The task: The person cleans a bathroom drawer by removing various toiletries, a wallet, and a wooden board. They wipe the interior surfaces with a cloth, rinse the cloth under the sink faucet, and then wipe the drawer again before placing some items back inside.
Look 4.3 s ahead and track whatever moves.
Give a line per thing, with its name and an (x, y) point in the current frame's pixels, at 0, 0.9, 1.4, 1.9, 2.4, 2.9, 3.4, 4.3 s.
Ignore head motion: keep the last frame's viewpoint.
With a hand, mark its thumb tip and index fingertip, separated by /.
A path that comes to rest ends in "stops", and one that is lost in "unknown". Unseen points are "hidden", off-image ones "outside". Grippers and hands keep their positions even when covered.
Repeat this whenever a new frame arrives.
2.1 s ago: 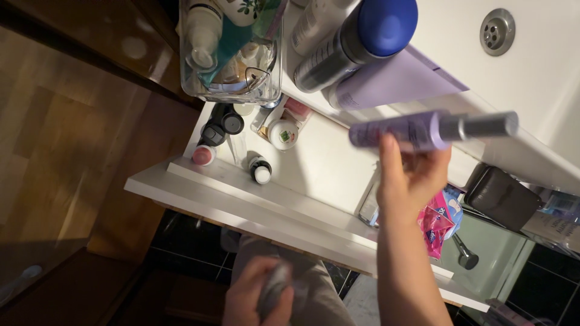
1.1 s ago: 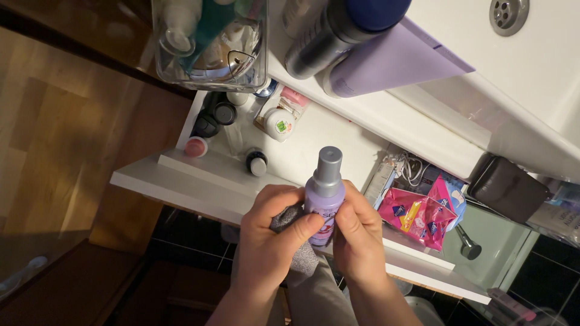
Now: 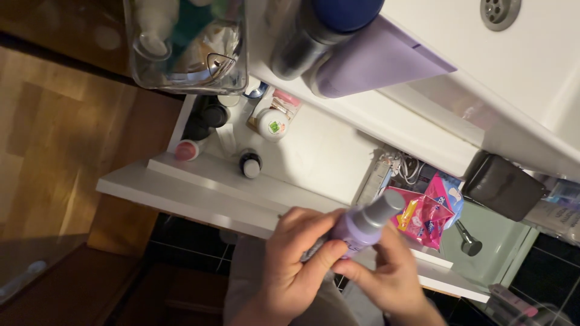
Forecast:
purple spray bottle with silver cap: (360, 226) (414, 106) stops
gray cloth: (315, 254) (250, 267) (237, 278) (244, 279) (286, 284) (303, 292) (297, 283) (239, 289)
dark bottle with teal label and white cap: (250, 164) (250, 164) (249, 161) (285, 159) (350, 197) (457, 180) (441, 130) (431, 134)
left hand: (345, 242)/(344, 214) (258, 248)/(257, 234) (245, 259)/(245, 245) (253, 264)/(253, 248) (289, 255)/(298, 258) (309, 261)/(311, 265) (309, 260)/(312, 265) (249, 267)/(256, 270)
right hand: (340, 269)/(351, 227) (386, 141)/(417, 138) (261, 172)/(241, 155) (292, 174)/(311, 136) (371, 191)/(373, 169) (435, 197)/(526, 169) (419, 144)/(494, 138) (235, 136)/(239, 136)

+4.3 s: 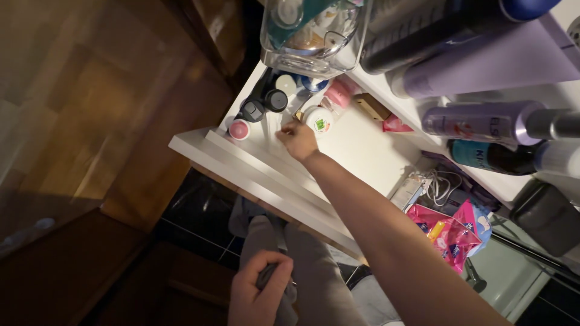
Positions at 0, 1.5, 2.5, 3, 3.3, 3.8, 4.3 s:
gray cloth: (275, 282) hidden hidden outside outside outside outside
flat white sachet: (273, 131) outside outside outside outside outside outside
right hand: (277, 133)/(280, 134) outside outside outside outside outside outside

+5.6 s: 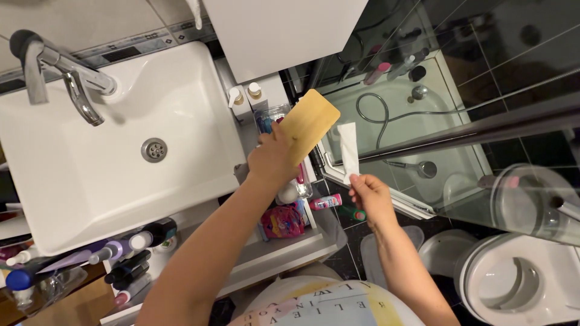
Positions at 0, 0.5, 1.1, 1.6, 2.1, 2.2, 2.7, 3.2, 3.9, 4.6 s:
gray cloth: (241, 172) (188, 193) hidden hidden (238, 170) (242, 168) (246, 175) (239, 187) (230, 275) (208, 318)
flat white sachet: (349, 152) (332, 156) (279, 144) hidden hidden hidden hidden hidden hidden hidden
clear box with wooden lid: (304, 129) (279, 132) (190, 193) (254, 147) (301, 113) (304, 111) (293, 121) stops
left hand: (299, 174)/(272, 126) (284, 188)/(238, 140) (214, 246)/(150, 211) (268, 208)/(216, 163) (308, 160)/(274, 122) (310, 157)/(276, 117) (299, 159)/(266, 123) (307, 161)/(260, 129) (204, 290)/(202, 277) (125, 267)/(124, 265)
right hand: (352, 176)/(351, 185) (339, 179)/(336, 189) (292, 163)/(299, 175) (317, 175)/(319, 185) (341, 200)/(338, 208) (341, 200)/(338, 209) (337, 202)/(335, 210) (335, 197)/(331, 204) (239, 272)/(238, 265) (212, 319)/(205, 314)

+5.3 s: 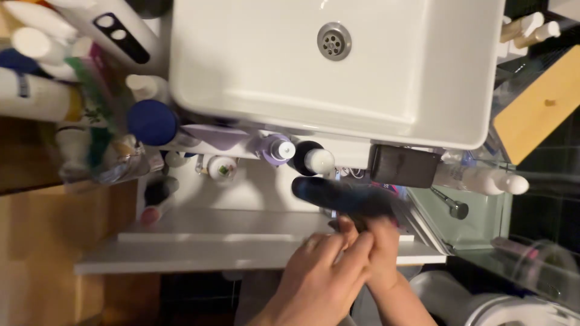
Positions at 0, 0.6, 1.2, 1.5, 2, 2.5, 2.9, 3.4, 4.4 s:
gray cloth: (343, 225) (285, 205) (301, 215) (308, 219) (325, 228) (382, 273) (379, 279) (381, 253) (353, 213)
dark bottle with teal label and white cap: (312, 159) (312, 159) (273, 190) (282, 193) (299, 194) (350, 216) (352, 233) (345, 199) (357, 162)
tall black spray can: (343, 197) (218, 196) (214, 197) (210, 204) (229, 215) (319, 204) (336, 155) (329, 150) (329, 150)
left hand: (368, 264)/(363, 242) (268, 221)/(257, 203) (229, 198)/(227, 202) (217, 195)/(214, 197) (237, 216)/(225, 211) (327, 233)/(317, 193) (302, 147)/(329, 155) (303, 208)/(307, 190) (325, 181)/(310, 176)
right hand: (345, 221)/(343, 212) (277, 203)/(285, 174) (283, 203)/(291, 184) (295, 208)/(304, 200) (304, 222)/(310, 209) (363, 250)/(347, 241) (361, 246)/(343, 257) (366, 222)/(332, 226) (360, 173)/(333, 196)

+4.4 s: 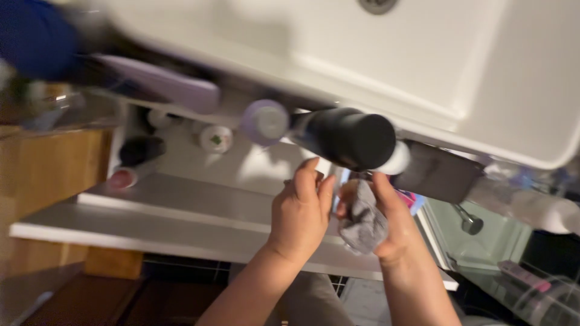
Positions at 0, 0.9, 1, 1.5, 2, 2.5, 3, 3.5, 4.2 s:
gray cloth: (361, 219) (305, 248) (297, 254) (315, 247) (333, 239) (351, 232) (289, 256) (357, 255) (327, 203)
black deodorant stick: (141, 149) (198, 178) (209, 184) (305, 233) (429, 169) (413, 158) stops
white deodorant with pink cap: (130, 176) (130, 176) (130, 176) (130, 176) (130, 176) (161, 185) (199, 197) (389, 243) (350, 190)
left hand: (332, 177)/(315, 168) (153, 164)/(152, 147) (153, 176)/(155, 157) (336, 259)/(350, 253) (210, 212)/(197, 182) (139, 190)/(136, 173) (195, 234)/(181, 217) (352, 228)/(318, 191) (294, 139)/(215, 125)
right hand: (378, 173)/(339, 194) (306, 208)/(292, 222) (294, 217)/(288, 222) (334, 243)/(340, 227) (383, 171)/(399, 175) (365, 208)/(369, 203) (275, 252)/(292, 215) (360, 244)/(387, 216) (325, 196)/(353, 172)

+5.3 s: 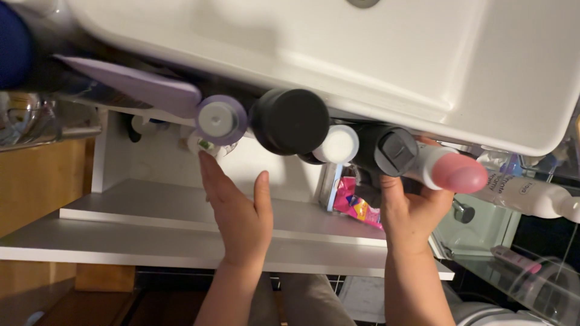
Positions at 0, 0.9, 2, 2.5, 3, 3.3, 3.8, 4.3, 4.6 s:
gray cloth: (372, 190) (204, 279) (174, 197) (268, 287) outside outside (398, 281) (576, 269) outside
white deodorant with pink cap: (441, 169) hidden (405, 156) stops
black silicone scrubber mitt: (132, 129) (132, 129) (121, 176) (189, 258) outside hidden hidden hidden hidden
left hand: (261, 175)/(206, 156) (167, 294)/(171, 274) (157, 322)/(159, 308) (175, 325)/(187, 292) outside outside unknown
right hand: (384, 166)/(419, 146) (222, 269)/(212, 254) (151, 170)/(164, 181) (264, 263)/(264, 262) outside outside (404, 285)/(408, 249) outside/(561, 214) outside

